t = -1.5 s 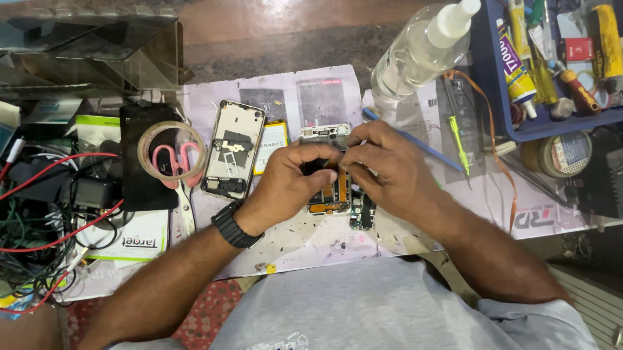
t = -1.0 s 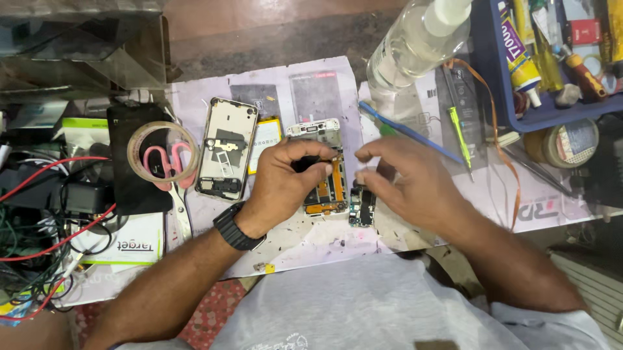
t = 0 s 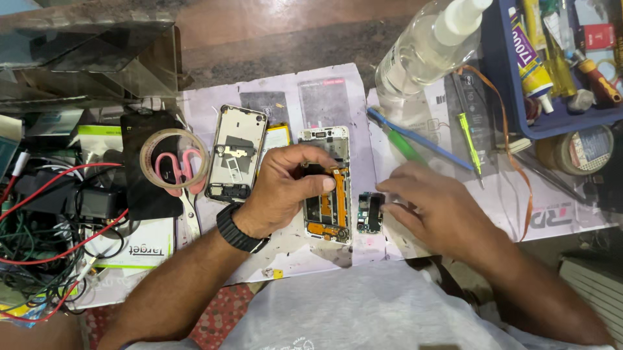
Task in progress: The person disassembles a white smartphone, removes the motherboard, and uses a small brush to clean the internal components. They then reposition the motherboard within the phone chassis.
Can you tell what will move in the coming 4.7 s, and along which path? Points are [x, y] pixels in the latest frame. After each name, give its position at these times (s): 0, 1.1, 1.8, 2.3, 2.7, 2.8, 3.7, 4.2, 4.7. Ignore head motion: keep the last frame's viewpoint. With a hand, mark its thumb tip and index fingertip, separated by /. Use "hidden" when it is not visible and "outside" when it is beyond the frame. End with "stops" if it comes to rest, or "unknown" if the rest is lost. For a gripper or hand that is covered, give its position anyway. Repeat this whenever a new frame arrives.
white smartphone chassis: [326, 185] [320, 188] [335, 188] [338, 178] [332, 170] [333, 171] [338, 173] [341, 175] [345, 179]
green phone motherboard: [370, 213] [373, 216] [387, 181] [365, 204] [365, 201] [369, 203] [359, 206] [358, 209] [357, 214]
left hand: [333, 183]/[333, 165] [322, 183]/[322, 171] [351, 184]/[350, 172] [351, 183]/[351, 172] [351, 182]/[357, 165] [350, 185]/[357, 167] [353, 193]/[355, 174] [347, 197]/[359, 179] [346, 205]/[359, 183]
right hand: [386, 210]/[380, 187] [374, 225]/[378, 205] [403, 188]/[406, 154] [386, 199]/[397, 199] [389, 192]/[395, 196] [389, 192]/[396, 194] [379, 193]/[389, 195] [380, 195]/[388, 197] [377, 200]/[391, 204]

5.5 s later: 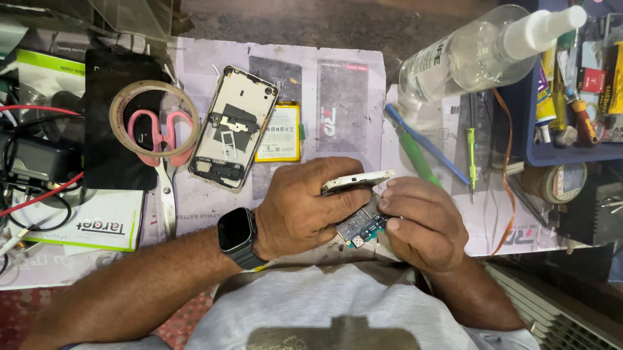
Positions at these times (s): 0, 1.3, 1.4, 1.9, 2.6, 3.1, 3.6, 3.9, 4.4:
white smartphone chassis: [354, 187] [359, 202] [358, 202] [358, 202] [358, 204] stops
green phone motherboard: [362, 225] [361, 234] [362, 233] [359, 234] [358, 236] [359, 236] [360, 234] [359, 233] [361, 238]
left hand: [354, 208]/[367, 192] [368, 210]/[363, 183] [369, 209]/[363, 183] [368, 210]/[362, 184] [367, 214]/[364, 205] [366, 216]/[365, 208] [368, 215]/[365, 205] [370, 216]/[372, 197] [367, 220]/[369, 187]
right hand: [381, 214]/[397, 219] [380, 216]/[391, 213] [382, 207]/[398, 209] [375, 216]/[388, 214] [379, 210]/[386, 205] [379, 219]/[387, 202] [372, 221]/[388, 209] [372, 224]/[381, 211] [380, 228]/[389, 214]

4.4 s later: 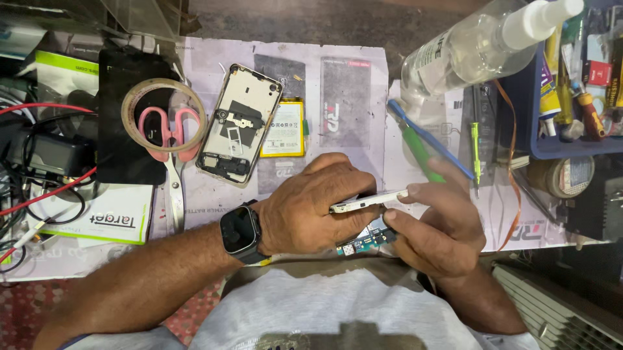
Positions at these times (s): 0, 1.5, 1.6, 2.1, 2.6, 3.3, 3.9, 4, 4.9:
left hand: [372, 219]/[374, 186] [361, 218]/[370, 205] [361, 217]/[372, 203] [363, 215]/[369, 206] [366, 219]/[372, 197] [358, 229]/[372, 211] [367, 221]/[376, 209] [367, 222]/[375, 209] [365, 226]/[368, 217]
right hand: [385, 227]/[394, 213] [388, 216]/[389, 208] [390, 210]/[388, 203] [382, 217]/[386, 201] [377, 215]/[385, 204] [375, 219]/[389, 204] [375, 223]/[389, 204] [374, 224]/[389, 205] [384, 220]/[389, 207]

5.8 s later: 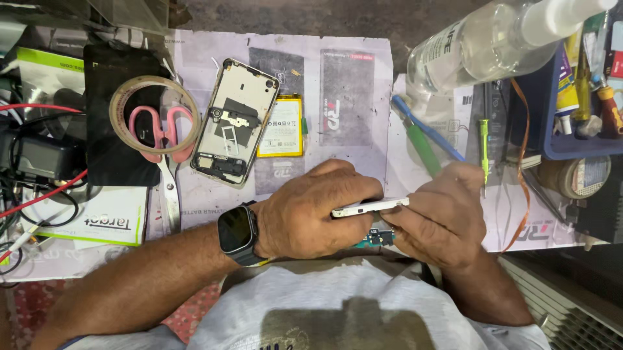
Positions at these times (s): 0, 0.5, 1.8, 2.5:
left hand: [362, 225]/[361, 219] [370, 229]/[384, 199] [369, 235]/[376, 225] [371, 232]/[371, 227]
right hand: [376, 225]/[388, 205] [371, 224]/[391, 202] [378, 232]/[397, 215] [377, 230]/[393, 209]

